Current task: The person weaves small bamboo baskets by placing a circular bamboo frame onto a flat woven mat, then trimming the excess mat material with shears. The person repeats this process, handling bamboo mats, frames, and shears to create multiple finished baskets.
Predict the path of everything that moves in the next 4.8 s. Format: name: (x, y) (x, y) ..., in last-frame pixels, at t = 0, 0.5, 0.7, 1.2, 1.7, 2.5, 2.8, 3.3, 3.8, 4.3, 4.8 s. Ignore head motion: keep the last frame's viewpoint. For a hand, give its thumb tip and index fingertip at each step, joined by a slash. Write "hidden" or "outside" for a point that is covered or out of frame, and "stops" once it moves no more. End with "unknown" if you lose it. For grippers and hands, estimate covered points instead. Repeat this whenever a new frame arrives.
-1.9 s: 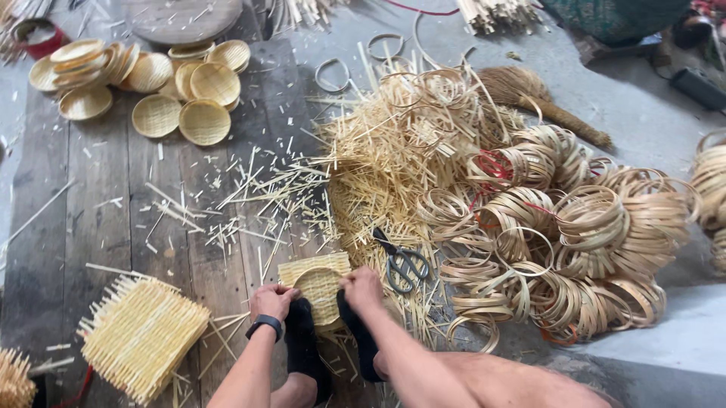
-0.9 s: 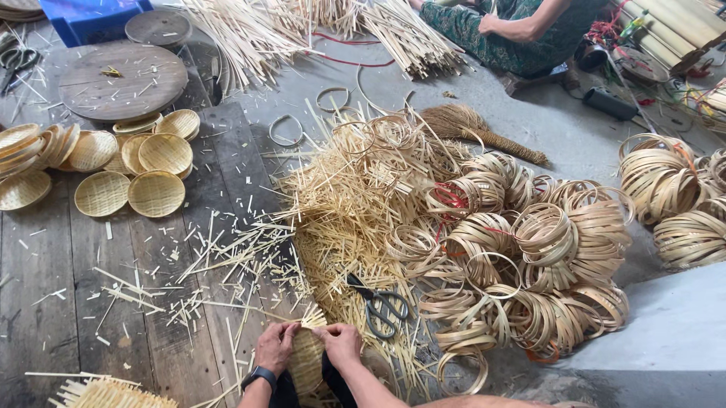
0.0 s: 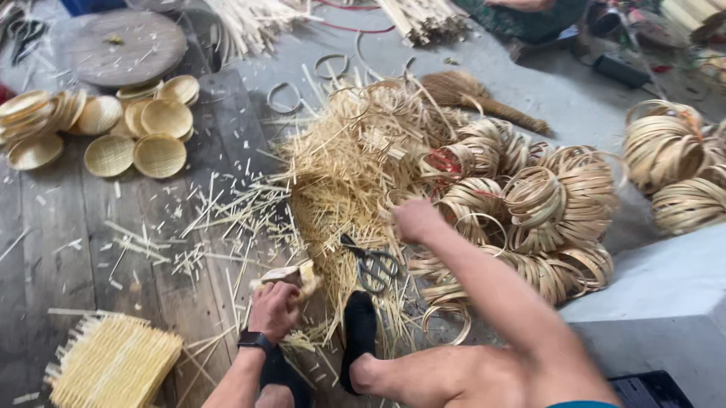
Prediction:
black metal shears: (369, 261) (368, 255) (368, 257) (357, 266) (372, 258) (345, 274) (351, 272) (348, 275) (343, 273) (340, 273) (343, 279)
bamboo ring frame: (298, 295) (288, 299) (287, 277) (295, 275) (299, 275) (305, 284) (303, 284) (295, 288) stops
round wooden mold with handle: (282, 279) (290, 308) (288, 289) (301, 284) (306, 284) (310, 288) (307, 287) (303, 292) (305, 293) (304, 294) (304, 299)
left hand: (294, 305)/(295, 294) (306, 306)/(282, 286) (302, 288)/(292, 272) (310, 286)/(277, 265) (313, 288)/(283, 265) (312, 296)/(288, 266) (306, 299)/(292, 265) (316, 290)/(298, 269) (317, 295)/(291, 268) (317, 298)/(303, 268) (311, 304)/(300, 277)
right hand: (400, 227)/(402, 222) (379, 283)/(387, 255) (379, 286)/(384, 273) (363, 286)/(378, 267) (371, 275)/(390, 265) (363, 283)/(370, 272) (369, 278)/(374, 272) (362, 285)/(372, 274) (352, 285)/(364, 271) (355, 286)/(361, 269) (358, 291)/(363, 273)

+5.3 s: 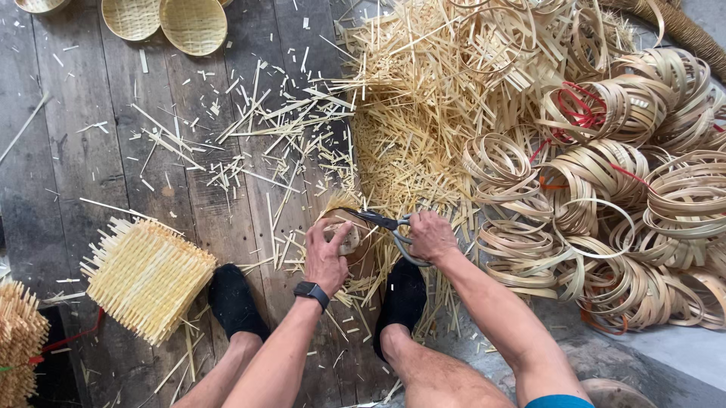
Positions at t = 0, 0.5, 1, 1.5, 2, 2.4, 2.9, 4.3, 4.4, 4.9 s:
black metal shears: (391, 226) (394, 226) (396, 224) (402, 224) (423, 208) stops
woven bamboo mat: (343, 229) (338, 233) (340, 235) (342, 238) (349, 246) (346, 250) (341, 243) (333, 248) (333, 242) (328, 249)
bamboo ring frame: (343, 235) (338, 233) (340, 235) (342, 238) (349, 244) (346, 248) (341, 243) (333, 246) (333, 240) (328, 247)
round wooden mold with handle: (344, 237) (340, 237) (340, 239) (341, 242) (350, 250) (343, 254) (338, 246) (349, 253) (352, 245) (350, 245)
left hand: (338, 256)/(349, 224) (357, 256)/(354, 232) (353, 262)/(356, 241) (348, 266)/(356, 245) (332, 227)/(331, 222) (326, 227)/(324, 225) (316, 258)/(322, 257) (326, 245)/(326, 231) (329, 235)/(326, 222) (332, 227)/(328, 218)
right hand: (411, 231)/(420, 223) (416, 231)/(422, 224) (415, 233)/(425, 227) (412, 235)/(427, 231) (370, 234)/(368, 227) (362, 238)/(364, 239) (365, 248)/(367, 249) (359, 239)/(376, 215) (342, 251)/(360, 224) (340, 250)/(352, 242)

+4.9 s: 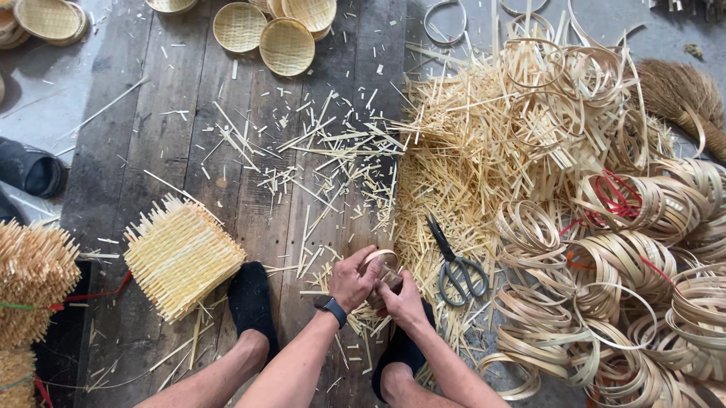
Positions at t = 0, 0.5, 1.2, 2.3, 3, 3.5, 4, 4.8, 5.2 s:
woven bamboo mat: (380, 272) (360, 270) outside stops
bamboo ring frame: (380, 270) (361, 269) outside stops
round wooden mold with handle: (387, 280) (386, 284) (371, 275) (367, 259) (367, 259) (367, 259) hidden hidden hidden
woven bamboo mat: hidden hidden hidden (198, 235) (210, 231) (182, 178) (369, 259) (364, 246) (366, 242)
left hand: (376, 257)/(373, 248) (353, 251)/(357, 247) (356, 259)/(364, 265) (192, 228)/(190, 221) (205, 246)/(185, 258) (175, 209)/(168, 211) (331, 252)/(329, 243) (340, 243)/(338, 233) (342, 251)/(334, 234)
right hand: (376, 282)/(388, 278) (398, 288)/(397, 281) (403, 273)/(385, 263) (433, 261)/(455, 240) (415, 292)/(417, 286) (441, 297)/(439, 296) outside (390, 254)/(396, 250) (391, 253)/(396, 250)

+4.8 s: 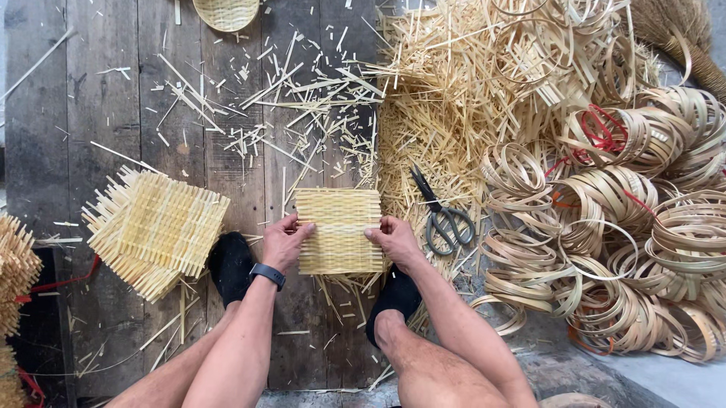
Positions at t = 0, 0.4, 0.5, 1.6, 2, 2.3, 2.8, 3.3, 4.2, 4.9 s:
bamboo ring frame: hidden hidden hidden (588, 228) (590, 244) (457, 253) (421, 310) (401, 330) (361, 267) (353, 238)
left hand: (312, 227)/(308, 215) (315, 234)/(304, 216) (315, 235)/(304, 217) (285, 218)/(277, 206) (304, 220)/(296, 208) (403, 247)/(420, 234) (377, 235)/(402, 260) (362, 232)/(369, 282) (333, 222)/(338, 239) (319, 218)/(320, 220)
right hand: (366, 231)/(371, 226) (366, 231)/(371, 226) (368, 229)/(373, 223) (563, 246)/(573, 243) (587, 263)/(585, 257) (504, 286)/(498, 284) (414, 311)/(397, 297) (382, 287)/(385, 281) (400, 220)/(393, 247) (386, 229)/(390, 227)

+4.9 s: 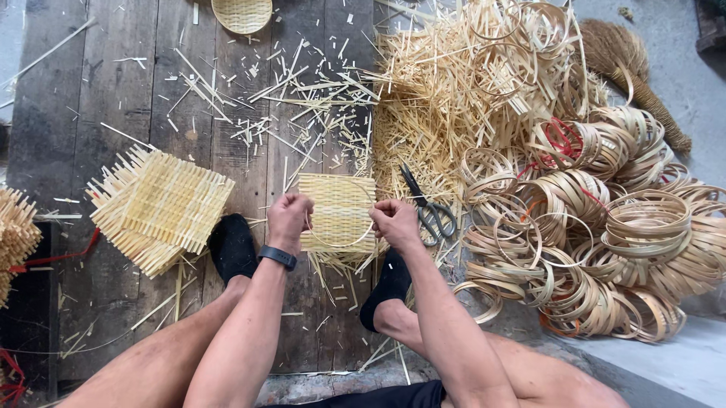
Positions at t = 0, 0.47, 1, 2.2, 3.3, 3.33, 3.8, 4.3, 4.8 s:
round wooden mold with handle: hidden hidden hidden (420, 251) (420, 251) (420, 251) (420, 251) (420, 251) (383, 223)
woven bamboo mat: (337, 213) (340, 207) (343, 206) (358, 192) (359, 204) stops
bamboo ring frame: (339, 219) (341, 214) (341, 211) (352, 199) (353, 205) stops
left hand: (308, 198)/(308, 200) (313, 207)/(309, 204) (313, 202)/(307, 201) (332, 183)/(328, 175) (354, 177)/(348, 181) (354, 176)/(347, 182) (352, 174)/(346, 180) (337, 179)/(328, 179) (338, 180)/(331, 179)
right hand: (370, 211)/(374, 211) (368, 211)/(372, 207) (372, 208)/(375, 204) (372, 201)/(372, 216) (372, 187)/(378, 203) (371, 187)/(378, 204) (371, 186)/(378, 202) (354, 175)/(359, 183) (375, 169)/(374, 169)

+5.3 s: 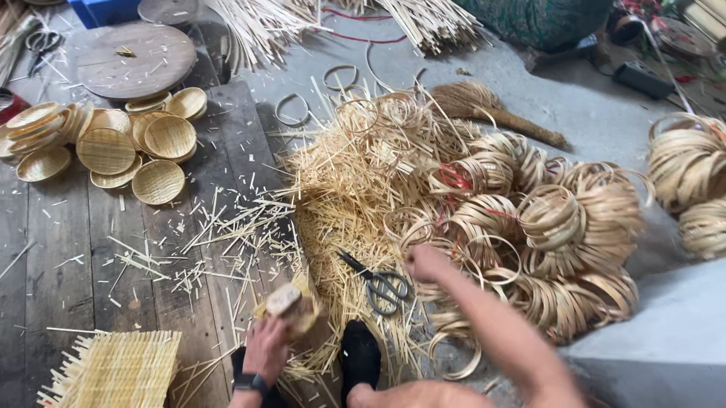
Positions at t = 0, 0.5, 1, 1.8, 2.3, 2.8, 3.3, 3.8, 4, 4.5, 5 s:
black metal shears: (373, 280) (372, 284) (369, 292) (355, 294) (357, 294) (356, 294) (358, 295) (356, 295) (358, 297) (355, 296) (361, 294)
round wooden mold with handle: (285, 303) (290, 323) (309, 309) (317, 316) (314, 314) (316, 314) (315, 316) (311, 320) stops
woven bamboo mat: (290, 309) (285, 316) (302, 300) (308, 306) (305, 304) (306, 304) (307, 306) stops
bamboo ring frame: (292, 316) (286, 318) (302, 301) (309, 306) (307, 306) (308, 305) (308, 307) stops
left hand: (283, 331)/(288, 321) (301, 324)/(279, 297) (310, 322)/(304, 285) (320, 323)/(310, 289) (325, 317)/(301, 290) (318, 325)/(313, 292) (312, 327)/(316, 298) (321, 327)/(303, 294) (323, 317)/(291, 294) (314, 318)/(288, 294) (312, 326)/(297, 292)
right hand: (407, 264)/(410, 266) (383, 309)/(389, 300) (367, 311)/(381, 293) (373, 296)/(378, 290) (371, 299)/(381, 293) (371, 299)/(380, 293) (373, 302)/(383, 296) (374, 297)/(378, 293) (376, 297)/(381, 296) (371, 301)/(379, 294) (373, 303)/(385, 294)

